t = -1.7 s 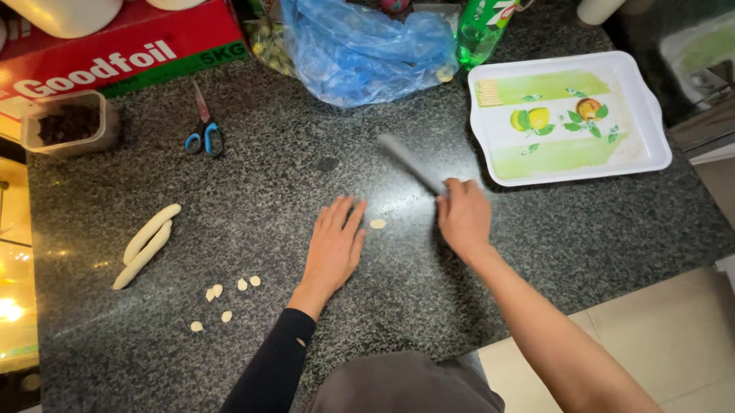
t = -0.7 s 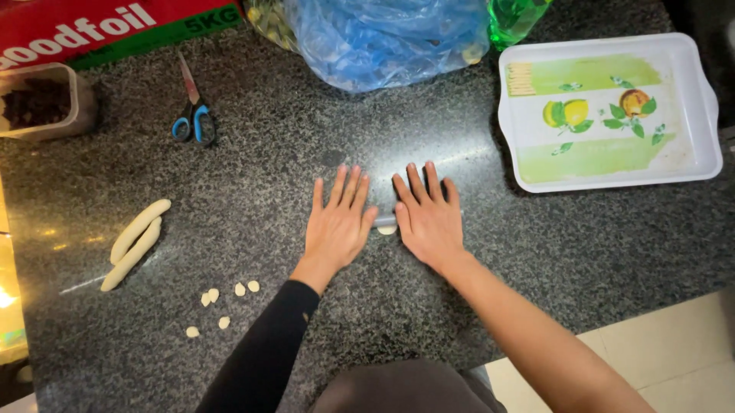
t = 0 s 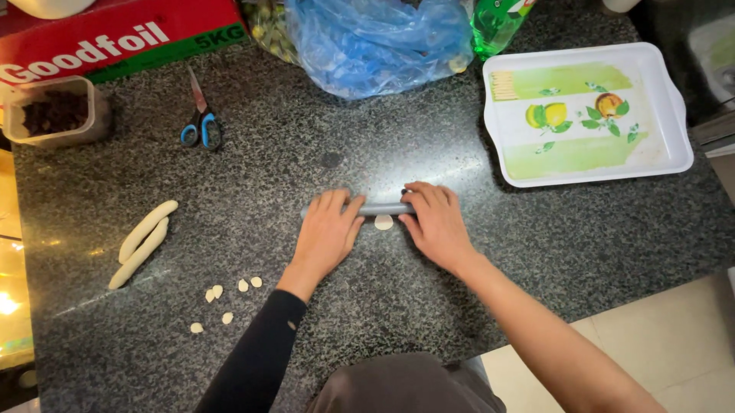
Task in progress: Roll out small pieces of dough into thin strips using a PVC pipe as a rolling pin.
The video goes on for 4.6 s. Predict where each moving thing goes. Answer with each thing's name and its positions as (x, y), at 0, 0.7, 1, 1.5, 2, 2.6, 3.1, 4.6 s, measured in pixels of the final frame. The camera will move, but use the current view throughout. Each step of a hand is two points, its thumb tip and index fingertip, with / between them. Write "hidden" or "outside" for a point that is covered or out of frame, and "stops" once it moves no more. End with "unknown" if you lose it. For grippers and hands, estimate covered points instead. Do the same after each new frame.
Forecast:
gray PVC pipe: (373, 210) (383, 227) (380, 236) (320, 142) (319, 153) stops
left hand: (363, 221)/(363, 197) (368, 216)/(360, 184) (366, 244)/(365, 217) (311, 182)/(305, 151) (351, 213)/(351, 186) (387, 230)/(386, 204) (386, 234)/(384, 209) (390, 248)/(385, 222)
right hand: (402, 218)/(406, 201) (406, 215)/(407, 189) (410, 231)/(414, 200) (405, 204)/(407, 184) (400, 230)/(396, 213) (402, 230)/(400, 213) (396, 238)/(393, 214) (397, 252)/(395, 223)

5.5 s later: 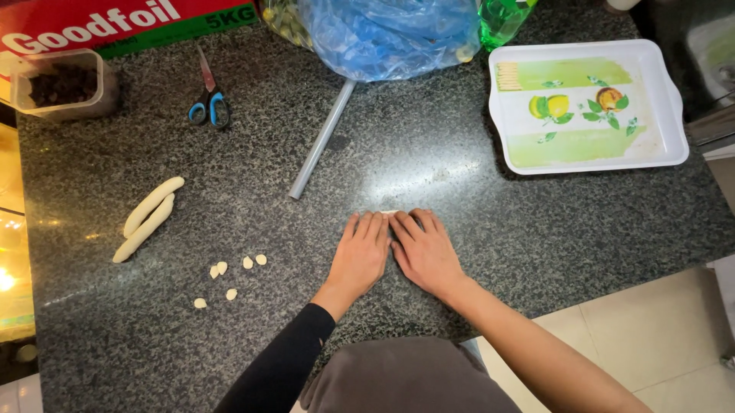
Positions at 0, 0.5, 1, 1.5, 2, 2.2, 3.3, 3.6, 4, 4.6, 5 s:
left hand: (387, 242)/(383, 216) (388, 243)/(384, 218) (388, 222)/(387, 216) (395, 237)/(392, 213) (395, 241)/(391, 214) (395, 228)/(391, 200) (395, 226)/(390, 196) (402, 245)/(395, 213) (396, 241)/(391, 210) stops
right hand: (395, 245)/(393, 218) (397, 247)/(394, 221) (399, 222)/(399, 215) (404, 240)/(403, 212) (407, 248)/(406, 216) (407, 228)/(408, 198) (408, 230)/(410, 198) (406, 248)/(406, 215) (408, 242)/(408, 210) stops

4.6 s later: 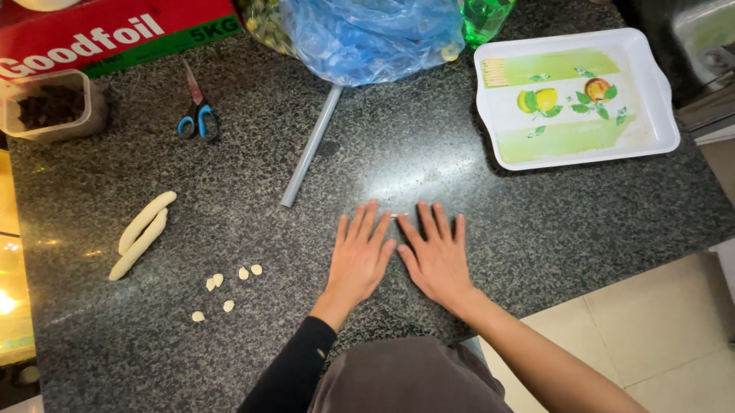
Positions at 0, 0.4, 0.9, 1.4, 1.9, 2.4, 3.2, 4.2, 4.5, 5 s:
small dough piece: (394, 216) (394, 214) (396, 215) (398, 215) (464, 194) (556, 175) (527, 123) (504, 103) (502, 104) (506, 99)
left hand: (393, 243)/(386, 213) (392, 242)/(387, 212) (391, 240)/(383, 209) (387, 220)/(387, 212) (457, 200)/(454, 196) (551, 174)/(546, 173) (521, 125)/(518, 122) (496, 106)/(492, 103) (496, 108)/(492, 102) (498, 106)/(495, 96)
right hand: (401, 248)/(402, 214) (403, 244)/(401, 210) (406, 243)/(408, 211) (411, 219)/(411, 212) (479, 194)/(482, 189) (576, 175)/(576, 170) (549, 120)/(547, 116) (523, 100)/(522, 96) (523, 101)/(522, 97) (531, 99)/(529, 89)

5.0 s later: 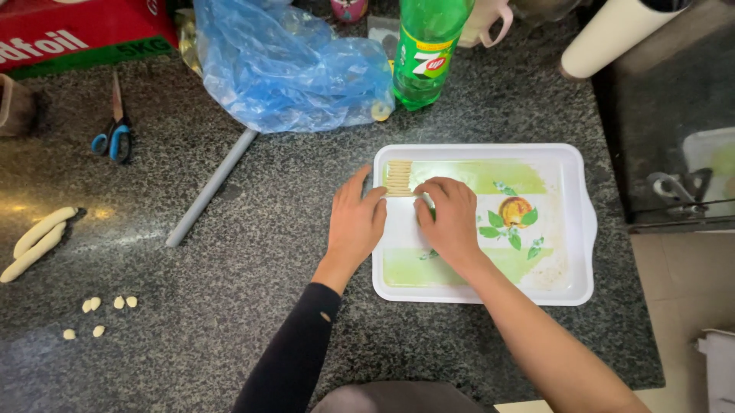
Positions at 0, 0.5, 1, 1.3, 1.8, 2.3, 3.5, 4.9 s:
gray PVC pipe: (212, 186) (212, 186) (212, 186) (212, 186) (212, 186) (212, 186) (212, 186) (224, 250)
small dough piece: (399, 195) (379, 205) stops
small dough piece: (132, 302) (132, 302) (132, 302) (142, 300) (155, 292) (221, 288) (231, 300) (216, 303)
left hand: (382, 205)/(383, 192) (303, 252)/(302, 233) (67, 339)/(70, 326) (85, 331)/(90, 314) (110, 320)/(107, 317) (195, 312)/(192, 309) (207, 331)/(211, 305) (164, 299)/(166, 273)
right hand: (420, 204)/(419, 193) (350, 229)/(351, 208) (180, 298)/(183, 267) (193, 294)/(201, 267) (200, 297)/(211, 277) (281, 296)/(278, 265) (228, 330)/(227, 299) (232, 299)/(218, 260)

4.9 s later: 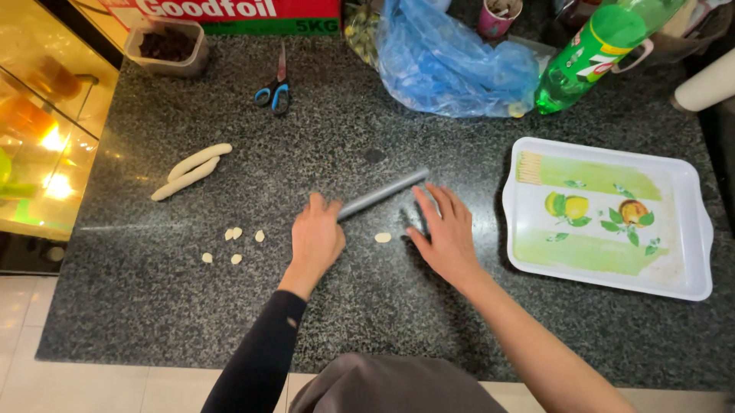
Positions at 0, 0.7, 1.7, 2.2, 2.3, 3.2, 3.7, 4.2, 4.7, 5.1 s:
gray PVC pipe: (370, 200) (387, 237) (389, 222) (382, 231) (381, 234) (328, 206) (312, 198) stops
left hand: (333, 225)/(338, 203) (372, 238)/(359, 208) (366, 238)/(367, 212) (364, 213)/(358, 188) (364, 219)/(358, 192) (312, 236)/(312, 207) (373, 267)/(376, 239) (376, 254)/(377, 227) (377, 257)/(376, 231) (378, 259)/(377, 233)
right hand: (410, 228)/(418, 189) (404, 230)/(407, 204) (404, 230)/(405, 215) (403, 208)/(406, 188) (404, 215)/(406, 194) (391, 268)/(383, 244) (392, 268)/(388, 241) (389, 259)/(386, 234) stops

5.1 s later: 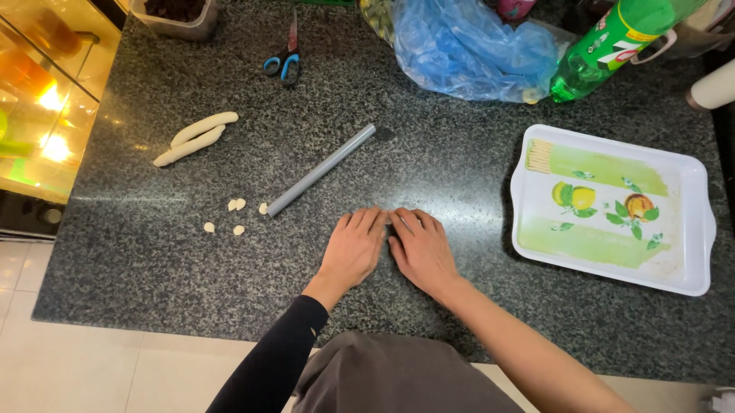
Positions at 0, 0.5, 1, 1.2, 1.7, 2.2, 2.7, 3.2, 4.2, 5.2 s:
left hand: (382, 237)/(382, 212) (383, 239)/(380, 212) (383, 244)/(382, 218) (383, 248)/(382, 219) (385, 248)/(382, 223) (380, 238)/(380, 223) (385, 219)/(385, 213) (397, 236)/(388, 206) (397, 241)/(389, 209) (391, 243)/(385, 213)
right hand: (393, 240)/(393, 213) (392, 243)/(393, 217) (391, 248)/(393, 221) (389, 252)/(391, 223) (392, 254)/(391, 224) (398, 237)/(396, 220) (403, 219)/(399, 212) (398, 239)/(395, 208) (398, 245)/(398, 214) (401, 251)/(404, 218)

